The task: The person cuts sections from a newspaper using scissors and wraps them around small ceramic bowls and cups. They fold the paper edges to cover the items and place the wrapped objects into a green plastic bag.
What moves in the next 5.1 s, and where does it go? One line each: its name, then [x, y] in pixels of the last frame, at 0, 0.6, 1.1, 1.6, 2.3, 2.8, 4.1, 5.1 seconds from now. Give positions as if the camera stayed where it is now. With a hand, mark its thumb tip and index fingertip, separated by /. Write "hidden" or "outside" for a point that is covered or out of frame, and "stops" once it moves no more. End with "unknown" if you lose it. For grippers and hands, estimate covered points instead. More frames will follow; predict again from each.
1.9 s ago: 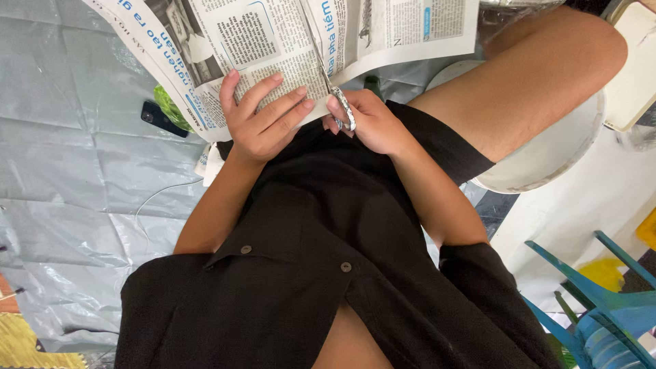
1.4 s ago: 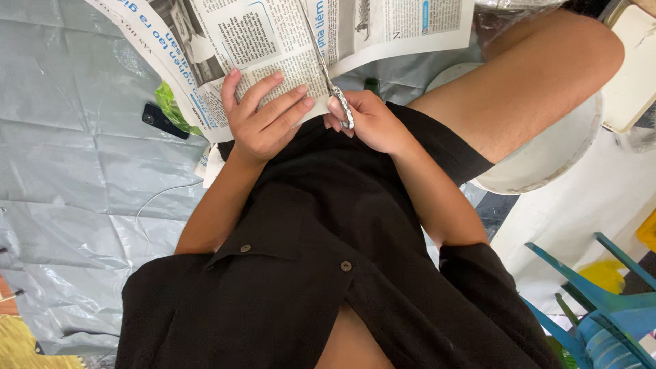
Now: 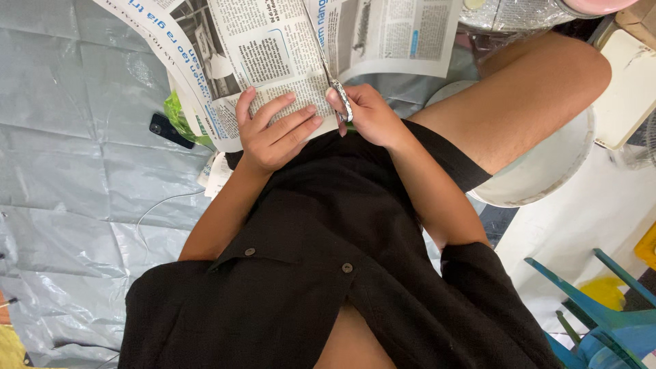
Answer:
silver metal scissors: [333, 81] [331, 63] [328, 62] [332, 55] [332, 49] [333, 41] [330, 26] [339, 21]
newspaper sheet with blue headline and large photo: [279, 59] [271, 59] [267, 59] [268, 61] [270, 61] [268, 61] [268, 62] [263, 80]
left hand: [316, 122]/[320, 117] [318, 133]/[318, 129] [317, 132]/[318, 127] [316, 141]/[322, 137] [317, 144]/[322, 140] [316, 149]/[321, 147] [316, 151]/[321, 149] [315, 159]/[324, 158]
right hand: [330, 91]/[336, 121] [328, 72]/[330, 106] [325, 72]/[328, 105] [329, 64]/[330, 100] [331, 59]/[337, 99] [331, 49]/[341, 91] [325, 36]/[340, 74] [329, 29]/[347, 65]

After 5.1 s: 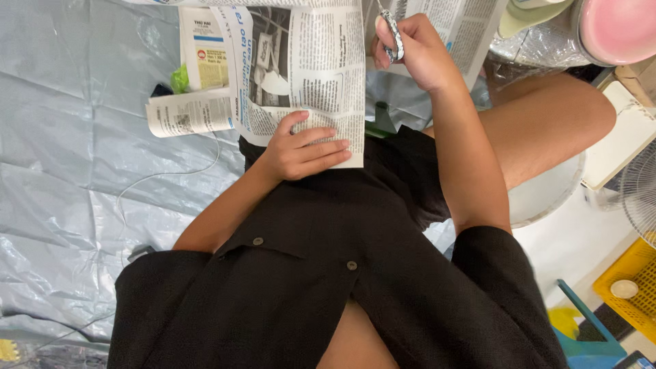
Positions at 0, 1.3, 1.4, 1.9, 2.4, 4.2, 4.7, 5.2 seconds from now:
silver metal scissors: [386, 18] [391, 1] [391, 1] outside outside hidden hidden hidden
left hand: [337, 152]/[348, 152] [337, 156]/[348, 156] [337, 155]/[347, 154] [336, 155]/[347, 155] [337, 155]/[348, 155] [338, 158]/[349, 160] [338, 160]/[350, 161] [337, 169]/[346, 171]
right hand: [378, 25]/[383, 64] outside/[387, 38] outside/[387, 32] outside/[392, 6] outside/[384, 9] unknown

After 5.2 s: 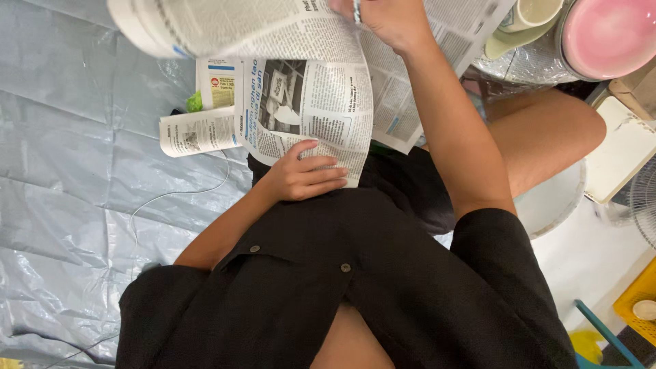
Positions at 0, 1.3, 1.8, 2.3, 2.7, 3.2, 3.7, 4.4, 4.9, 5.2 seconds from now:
silver metal scissors: hidden [407, 103] [363, 163] [354, 153] [355, 151] [352, 153] [352, 153] [352, 150] [356, 147] [357, 139]
newspaper sheet with blue headline and large photo: [305, 82] [308, 65] [301, 80] [315, 87] [308, 90] [311, 91] [308, 90] [308, 89] [304, 84] [303, 83]
left hand: [337, 181]/[345, 182] [314, 127]/[325, 108] [315, 108]/[322, 105] [318, 113]/[326, 108] [327, 117]/[329, 117] [327, 118]/[330, 117] [327, 119]/[329, 120] [331, 120]/[331, 120] [333, 122]/[331, 122] [335, 124]/[333, 123]

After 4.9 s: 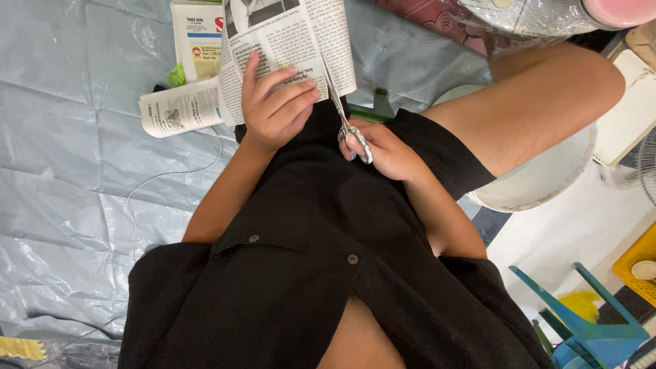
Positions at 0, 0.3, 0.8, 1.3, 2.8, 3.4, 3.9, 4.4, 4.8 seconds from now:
silver metal scissors: [343, 120] [344, 111] [338, 104] [336, 103] [345, 100] [333, 86] [331, 85] [333, 67] [332, 57]
newspaper sheet with blue headline and large photo: [283, 49] [282, 48] [282, 47] [282, 49] [280, 44] [279, 42] [268, 45] [269, 43] [261, 46]
left hand: [318, 92]/[315, 93] [321, 95]/[317, 93] [321, 98]/[320, 95] [320, 96]/[319, 94] [315, 101]/[310, 105] [323, 113]/[321, 114] [321, 110]/[319, 111] [325, 120]/[321, 121] [325, 119]/[321, 121]
right hand: [347, 137]/[351, 158] [346, 128]/[350, 151] [335, 122]/[339, 142] [331, 121]/[339, 140] [356, 114]/[349, 143] [329, 102]/[328, 116] [324, 100]/[330, 115] [330, 78]/[315, 82] [329, 72]/[323, 82]

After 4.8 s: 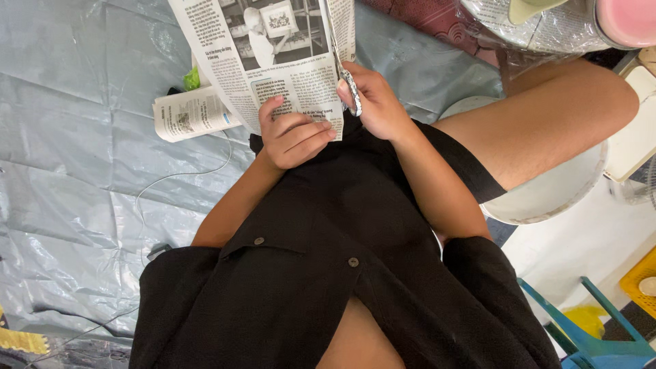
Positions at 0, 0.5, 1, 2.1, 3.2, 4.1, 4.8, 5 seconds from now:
silver metal scissors: [341, 70] [338, 67] [346, 49] [341, 18] [359, 12] [369, 11] [421, 6] [475, 22]
newspaper sheet with blue headline and large photo: [273, 59] [271, 63] [282, 62] [282, 62] [268, 67] [281, 67] [322, 91] [333, 91]
smaller newspaper piece with blue headline: hidden hidden hidden hidden hidden [351, 47] [377, 13] [404, 27]
left hand: [334, 130]/[330, 131] [332, 128]/[330, 129] [336, 134]/[334, 135] [332, 135]/[338, 137] [334, 138]/[338, 139] [329, 150]/[333, 148] [319, 148]/[323, 146] [351, 142]/[353, 134]
right hand: [338, 85]/[332, 93] [332, 84]/[338, 100] [341, 63]/[334, 79] [332, 18]/[338, 56] outside/[347, 31] [333, 25]/[344, 24] [380, 22]/[393, 22] [422, 33]/[438, 34]

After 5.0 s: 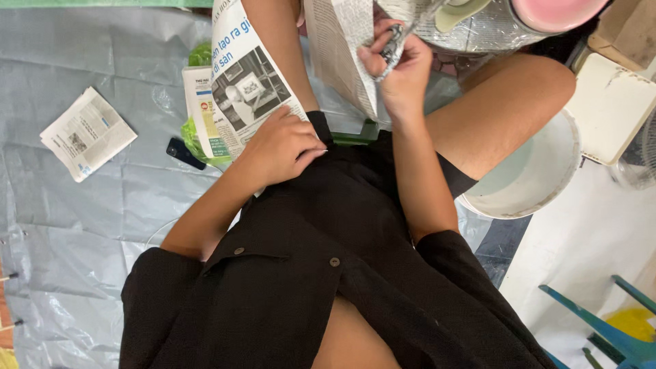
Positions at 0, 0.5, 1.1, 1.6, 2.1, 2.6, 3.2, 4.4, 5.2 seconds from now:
silver metal scissors: [400, 39] [303, 120] [395, 15] outside outside outside stops
newspaper sheet with blue headline and large photo: [251, 90] [250, 96] [242, 57] stops
smaller newspaper piece with blue headline: [343, 53] [287, 66] [289, 68] [238, 115] [272, 87] [331, 98] [329, 109] [320, 43] [336, 55]
left hand: [320, 156]/[321, 149] [254, 141]/[277, 76] [246, 96]/[263, 73] [223, 78]/[286, 70] [254, 77]/[292, 62] [331, 94]/[334, 74] [302, 73]/[304, 60] [320, 95]/[325, 89] [319, 96]/[325, 89]
right hand: [359, 55]/[373, 54] [311, 132]/[318, 118] [362, 33]/[372, 30] outside outside [368, 66]/[391, 15] [348, 103]/[379, 82] unknown

